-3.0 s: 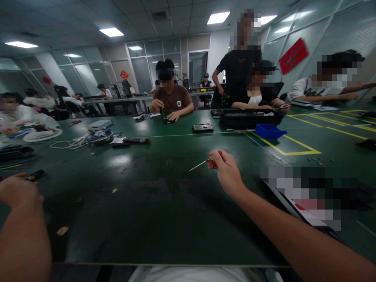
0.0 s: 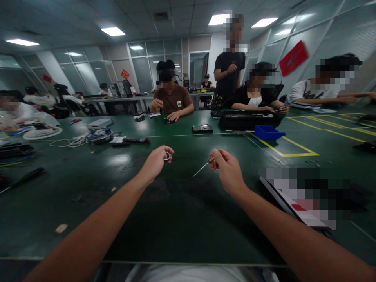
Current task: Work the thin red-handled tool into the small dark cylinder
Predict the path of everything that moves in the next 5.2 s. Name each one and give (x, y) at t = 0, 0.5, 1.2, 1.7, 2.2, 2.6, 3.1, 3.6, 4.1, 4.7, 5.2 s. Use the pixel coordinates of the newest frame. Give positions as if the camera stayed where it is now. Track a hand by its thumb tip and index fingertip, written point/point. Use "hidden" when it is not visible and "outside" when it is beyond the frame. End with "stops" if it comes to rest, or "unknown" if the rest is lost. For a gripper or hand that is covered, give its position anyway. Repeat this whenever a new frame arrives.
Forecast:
thin red-handled screwdriver: (206, 165) (201, 162) (198, 163) (198, 165) (199, 165) stops
small dark cylinder with silver rim: (167, 157) (181, 168) (182, 168) stops
left hand: (168, 156)/(173, 153) (184, 173)/(187, 165) (185, 174)/(188, 163) (185, 173)/(188, 163) (185, 173)/(187, 163) (187, 174)/(190, 164) stops
right hand: (213, 149)/(210, 157) (210, 151)/(206, 154) (203, 157)/(202, 161) (203, 159)/(200, 164) (205, 159)/(202, 157) (212, 150)/(209, 157) (206, 154)/(204, 159) stops

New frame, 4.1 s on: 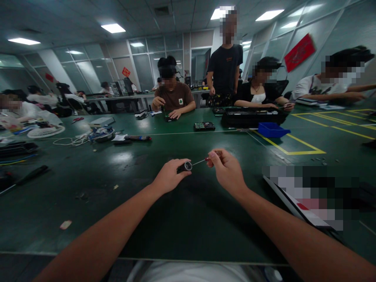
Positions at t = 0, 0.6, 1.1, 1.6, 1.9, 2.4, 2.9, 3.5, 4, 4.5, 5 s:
right hand: (210, 151)/(208, 157) (208, 152)/(206, 156) (209, 150)/(207, 156) (206, 158)/(204, 160) (207, 155)/(204, 160) (210, 156)/(206, 154) (215, 148)/(212, 153) (208, 150)/(208, 157) (207, 154)/(204, 162) stops

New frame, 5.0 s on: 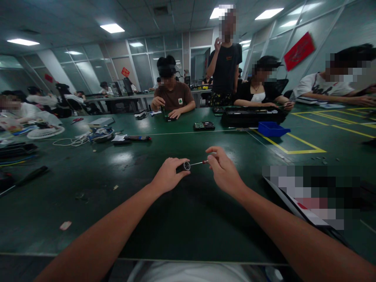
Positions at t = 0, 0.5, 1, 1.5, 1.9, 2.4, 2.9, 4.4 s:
right hand: (209, 155)/(205, 153) (212, 148)/(211, 154) (206, 152)/(206, 158) (206, 155)/(203, 161) (208, 155)/(203, 159) (208, 157)/(205, 154) (214, 148)/(212, 154) (207, 154)/(205, 159)

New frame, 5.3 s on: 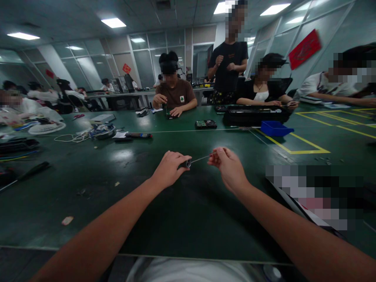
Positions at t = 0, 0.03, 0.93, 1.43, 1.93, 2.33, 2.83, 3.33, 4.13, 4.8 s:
thin red-handled screwdriver: (204, 157) (204, 157) (203, 158) (205, 159) (204, 159) (203, 160) (204, 161) (204, 161) (204, 161) (215, 148)
right hand: (217, 147)/(213, 152) (216, 147)/(213, 151) (212, 149)/(209, 153) (214, 150)/(211, 153) (210, 153)/(208, 155) (209, 155)/(207, 155) (208, 157)/(206, 157) (209, 156)/(207, 157) (205, 160)/(204, 159) (226, 145)/(222, 144)

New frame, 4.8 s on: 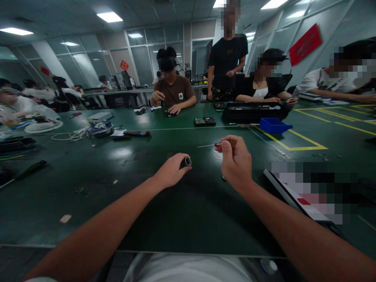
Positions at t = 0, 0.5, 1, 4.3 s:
thin red-handled screwdriver: (213, 145) (217, 143) (216, 144) (207, 151)
small silver metal insert: (223, 178) (223, 178) (215, 172) hidden
left hand: (191, 167)/(191, 160) (225, 181)/(220, 174) (219, 176)/(216, 174) unknown
right hand: (224, 142)/(220, 141) (232, 139)/(227, 137) (230, 140)/(226, 139) (218, 145)/(214, 145)

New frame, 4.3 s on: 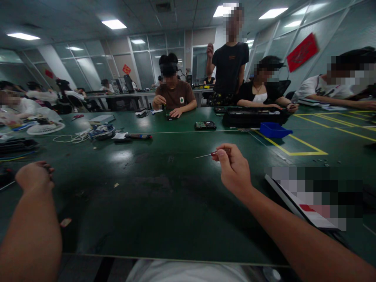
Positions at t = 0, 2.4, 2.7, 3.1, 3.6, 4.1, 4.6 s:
thin red-handled screwdriver: (209, 155) (208, 157) (209, 159) (205, 160) (202, 162) stops
small dark cylinder with silver rim: hidden (107, 148) (160, 150) (185, 165) stops
right hand: (219, 150)/(216, 150) (216, 151)/(213, 152) (213, 152)/(211, 155) (214, 153)/(210, 153) (208, 157)/(205, 156) (208, 158)/(205, 159) (209, 158)/(203, 157)

